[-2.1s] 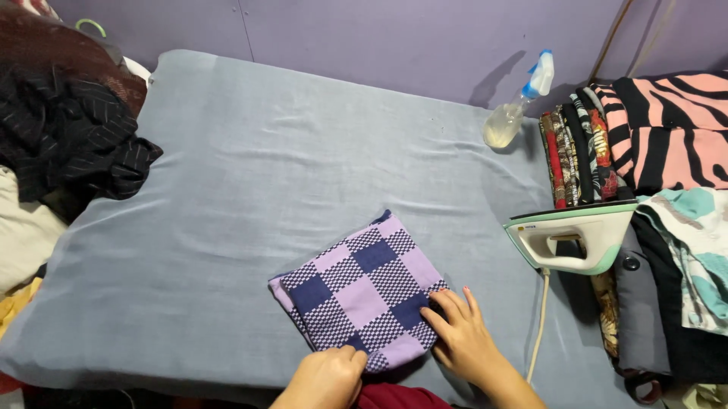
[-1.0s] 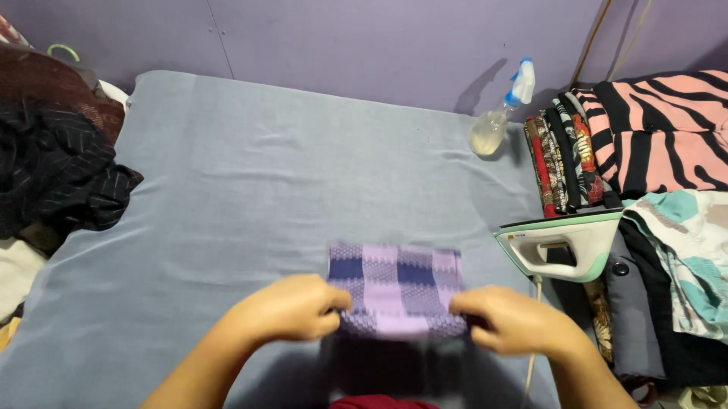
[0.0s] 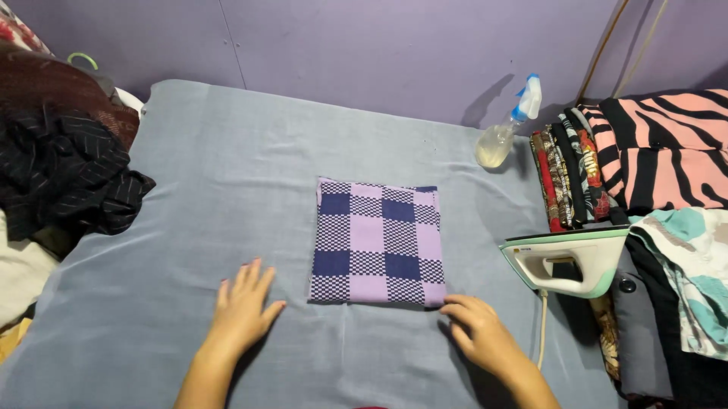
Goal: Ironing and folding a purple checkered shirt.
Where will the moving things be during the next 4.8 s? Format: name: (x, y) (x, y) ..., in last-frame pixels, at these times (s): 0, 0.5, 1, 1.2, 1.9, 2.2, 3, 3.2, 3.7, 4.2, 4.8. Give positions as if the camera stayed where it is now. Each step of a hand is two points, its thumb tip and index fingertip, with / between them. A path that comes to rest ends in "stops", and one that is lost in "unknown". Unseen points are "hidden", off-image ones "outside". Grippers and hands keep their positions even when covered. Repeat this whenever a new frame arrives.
purple checkered shirt: (378, 243) (378, 243) (378, 243) (378, 243) (378, 243) (378, 243) (378, 243) (378, 243) (377, 241) (423, 209) (427, 219)
white and mint green iron: (566, 260) (566, 257) (408, 218) (359, 215) (398, 236) (406, 269) (466, 217) (498, 227) (550, 269) stops
left hand: (279, 303)/(266, 271) (332, 269)/(303, 238) (360, 271)/(333, 242) (357, 270)/(327, 242) (316, 244)/(310, 232) (322, 246)/(311, 231) (400, 299)/(381, 251) (398, 314)/(405, 275) (424, 283)/(426, 255) (408, 172)/(425, 169) (375, 132)/(379, 132)
right hand: (457, 324)/(449, 309) (560, 284)/(589, 277) (434, 210)/(439, 202) (362, 207)/(380, 204) (414, 227)/(428, 218) (408, 268)/(426, 262) (471, 191)/(490, 196) (510, 203)/(528, 210) (556, 292)/(583, 283) (425, 315)/(474, 273) (499, 206)/(482, 186)

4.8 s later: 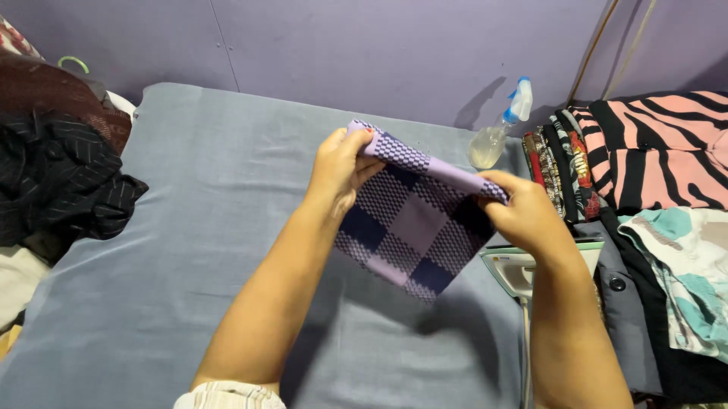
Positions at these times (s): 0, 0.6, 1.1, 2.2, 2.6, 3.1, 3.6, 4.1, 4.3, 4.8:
purple checkered shirt: (419, 218) (385, 233) (385, 233) (385, 233) (385, 233) (388, 237) (385, 238) (389, 245) (377, 276) (374, 297)
white and mint green iron: (526, 266) (526, 266) (541, 257) (443, 239) (464, 253) (526, 189) (524, 219) stops
left hand: (366, 133)/(371, 133) (277, 275)/(260, 260) (356, 268)/(328, 233) (373, 297)/(361, 269) (333, 266)/(317, 246) (348, 208)/(332, 198) (361, 202)/(361, 196) (361, 287)/(381, 269) (316, 368)/(339, 351) (344, 277)/(330, 257)
right hand: (489, 205)/(473, 185) (451, 324)/(440, 307) (540, 281)/(563, 273) (460, 231)/(469, 221) (477, 239)/(486, 229) (537, 215)/(550, 208) (470, 275)/(491, 256) (435, 281)/(420, 254) (438, 375)/(424, 345) (414, 292)/(410, 285)

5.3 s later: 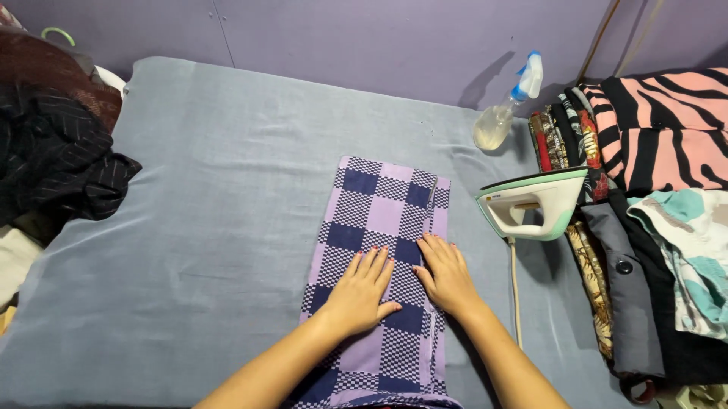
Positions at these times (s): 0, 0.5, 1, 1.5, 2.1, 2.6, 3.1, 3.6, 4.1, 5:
white and mint green iron: (532, 204) (532, 204) (456, 201) (405, 191) (406, 179) (450, 225) (357, 272) (471, 284) (548, 235) (554, 251)
left hand: (400, 306)/(389, 259) (414, 354)/(419, 306) (413, 359)/(412, 307) (409, 370)/(415, 320) (409, 370)/(415, 321) (393, 344)/(369, 289) (360, 343)/(326, 295) (371, 324)/(341, 278) (388, 332)/(378, 282) (401, 340)/(406, 294)
right hand: (415, 268)/(419, 240) (510, 254)/(537, 246) (471, 198)/(484, 192) (403, 182)/(424, 177) (401, 159)/(424, 158) (449, 208)/(473, 205) (351, 264)/(374, 254) (478, 266)/(493, 261) (568, 260)/(574, 248) (391, 406)/(372, 381)

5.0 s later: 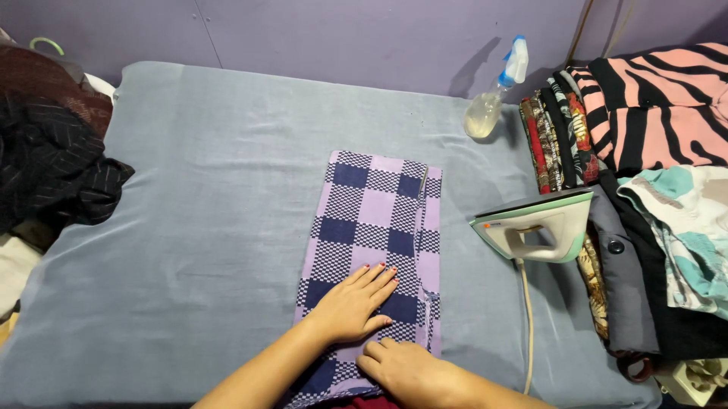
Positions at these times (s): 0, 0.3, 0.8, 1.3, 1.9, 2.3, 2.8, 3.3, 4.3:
purple checkered shirt: (371, 273) (370, 272) (374, 261) (379, 217) (375, 216) (375, 208) (384, 191) (407, 216) (374, 239)
left hand: (391, 324)/(395, 279) (394, 320)/(402, 280) (396, 263)/(414, 273) (319, 166)/(356, 185) (327, 204)/(338, 209) (324, 249)/(318, 235) (324, 237)/(330, 195) (341, 148)/(335, 146) (351, 278)/(350, 288)
right hand: (384, 388)/(365, 366) (377, 379)/(365, 364) (405, 320)/(388, 314) (400, 176)/(399, 170) (411, 160)/(412, 153) (396, 270)/(388, 251) (431, 216)/(424, 198) (503, 173)/(482, 159) (420, 199)/(426, 181)

